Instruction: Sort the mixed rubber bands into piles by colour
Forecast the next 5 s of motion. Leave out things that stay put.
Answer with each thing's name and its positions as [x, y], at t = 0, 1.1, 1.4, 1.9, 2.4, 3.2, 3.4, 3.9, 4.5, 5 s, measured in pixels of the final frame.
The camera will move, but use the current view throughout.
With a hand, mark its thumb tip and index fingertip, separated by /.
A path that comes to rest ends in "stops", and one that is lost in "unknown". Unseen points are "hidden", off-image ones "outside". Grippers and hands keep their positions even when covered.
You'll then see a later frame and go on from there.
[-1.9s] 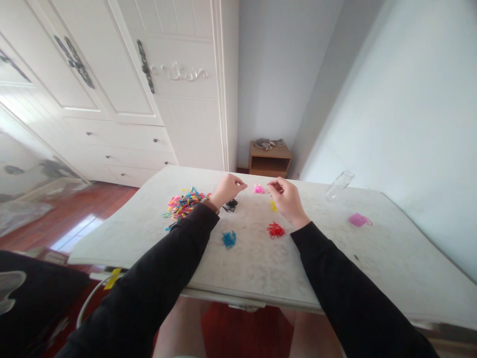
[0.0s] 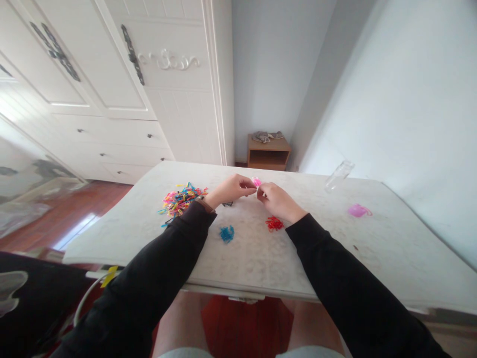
yellow rubber band: [257, 192] [267, 183] [274, 177] [276, 190] hidden hidden hidden hidden hidden hidden
left hand: [255, 191]/[256, 193] [248, 182]/[249, 185] [248, 182]/[248, 185] [248, 181]/[247, 183] [248, 182]/[248, 184] [204, 188]/[206, 187] [203, 189]/[207, 188] [200, 185]/[204, 180] [197, 186]/[204, 183] [194, 178]/[199, 175]
right hand: [261, 197]/[257, 200] [270, 181]/[270, 187] [277, 176]/[276, 181] [279, 189]/[276, 191] [283, 188]/[280, 193] [277, 188]/[276, 193] stops

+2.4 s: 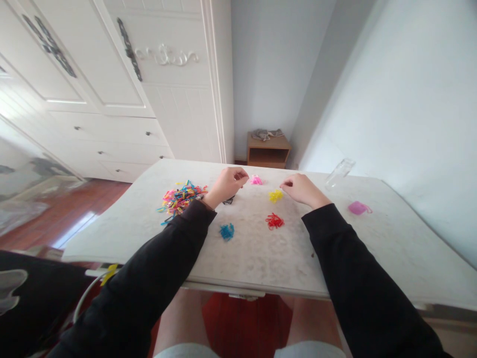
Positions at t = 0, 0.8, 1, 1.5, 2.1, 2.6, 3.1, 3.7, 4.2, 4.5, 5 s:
blue rubber band: hidden hidden hidden hidden hidden hidden [223, 170] [251, 188] stops
left hand: [248, 180]/[247, 182] [203, 186]/[205, 185] [202, 187]/[206, 186] [200, 183]/[203, 178] [196, 184]/[204, 181] [193, 176]/[199, 172] [222, 170]/[222, 163] [254, 184]/[251, 179] [257, 186]/[252, 182] stops
right hand: [283, 186]/[280, 191] [277, 186]/[276, 190] [276, 186]/[276, 191] [276, 186]/[275, 191] [276, 187]/[275, 192] [275, 187]/[274, 192] [271, 187]/[271, 193] [250, 192]/[253, 193] [257, 188]/[256, 192] stops

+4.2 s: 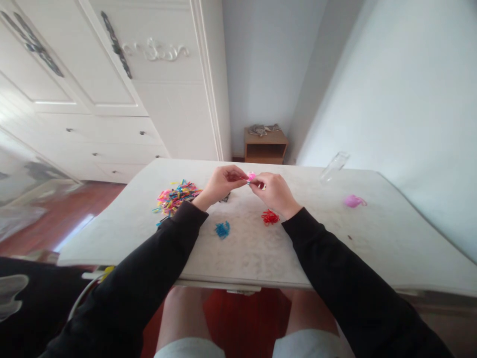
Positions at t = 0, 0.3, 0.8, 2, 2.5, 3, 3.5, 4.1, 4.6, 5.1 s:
blue rubber band: [248, 183] [246, 181] [245, 183] [243, 184] [220, 225] hidden hidden hidden hidden hidden
left hand: [247, 184]/[243, 180] [245, 182]/[241, 182] [245, 183]/[240, 182] [243, 181]/[238, 182] [229, 169]/[230, 169] [231, 173]/[232, 168] [239, 184]/[240, 177] [224, 187]/[223, 188] [166, 301]/[166, 299] [164, 274]/[171, 273]
right hand: [248, 185]/[247, 189] [245, 183]/[245, 188] [247, 183]/[248, 190] [246, 187]/[248, 192] [221, 228]/[223, 229] [226, 204]/[227, 205] [236, 186]/[234, 190] [272, 207]/[272, 210] [288, 220]/[287, 226] [291, 299]/[287, 308]

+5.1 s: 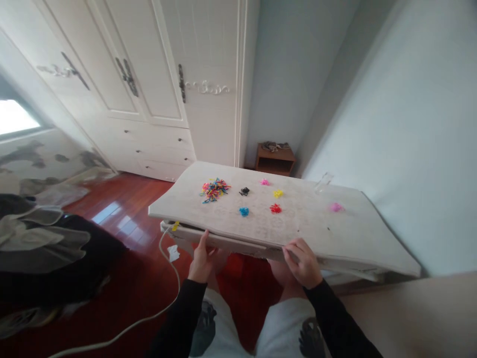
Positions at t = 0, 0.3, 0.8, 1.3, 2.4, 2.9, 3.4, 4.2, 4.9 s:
black rubber band: hidden hidden hidden hidden hidden hidden [218, 186] [245, 189] hidden
left hand: [208, 232]/[210, 234] [208, 233]/[210, 235] [208, 233]/[210, 235] [235, 257]/[233, 258] [215, 190]/[215, 187] [214, 186]/[216, 187] [215, 188]/[218, 186] [215, 186]/[216, 185] [219, 186]/[220, 187]
right hand: [287, 250]/[284, 254] [274, 255]/[272, 260] [278, 255]/[276, 262] [292, 241]/[290, 244] [277, 190]/[276, 194] [233, 183]/[232, 186] [220, 188]/[216, 188] [248, 188]/[246, 189] [227, 196]/[223, 191]

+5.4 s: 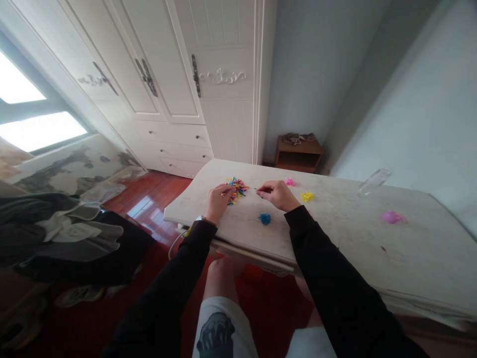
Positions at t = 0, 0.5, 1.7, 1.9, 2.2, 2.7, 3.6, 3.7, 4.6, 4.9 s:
blue rubber band: [256, 190] [270, 215] hidden hidden hidden hidden hidden hidden hidden hidden
left hand: [235, 189]/[237, 190] [238, 190]/[239, 191] [232, 190]/[231, 190] [230, 184]/[228, 185] [231, 186]/[228, 185] [226, 192]/[226, 195] [256, 207]/[256, 210] [263, 214]/[263, 216] [253, 184]/[248, 188] [218, 185]/[218, 189]
right hand: [258, 194]/[256, 195] [273, 214]/[270, 217] [272, 207]/[271, 210] [272, 207]/[271, 210] [272, 207]/[272, 211] [272, 208]/[272, 211] [281, 197]/[282, 203] [279, 199]/[281, 205] [313, 199]/[312, 201] [309, 214]/[308, 214]

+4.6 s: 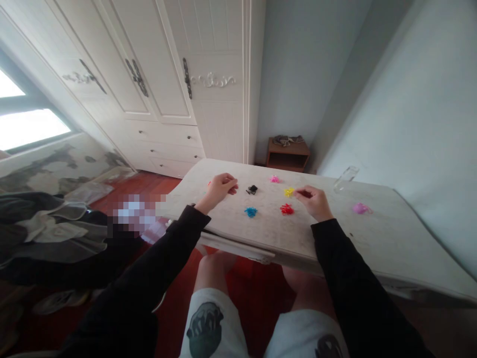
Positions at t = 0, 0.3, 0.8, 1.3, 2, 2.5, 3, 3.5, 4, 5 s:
red rubber band: hidden hidden hidden [217, 176] [219, 177] [262, 174] [268, 175] [270, 180] [287, 204] hidden
left hand: [239, 180]/[235, 184] [207, 183]/[208, 186] [224, 194]/[226, 193] [223, 178]/[218, 181] [221, 177]/[219, 174] [263, 177]/[260, 178] [270, 176]/[266, 180] [272, 182]/[268, 184] [256, 168]/[267, 172] [272, 179]/[274, 179]
right hand: [292, 193]/[292, 195] [289, 207]/[290, 208] [294, 204]/[294, 206] [294, 204]/[295, 207] [293, 204]/[295, 208] [284, 185]/[284, 186] [278, 174]/[279, 174] [269, 180]/[269, 181] [288, 204]/[290, 206] [272, 181]/[270, 183]

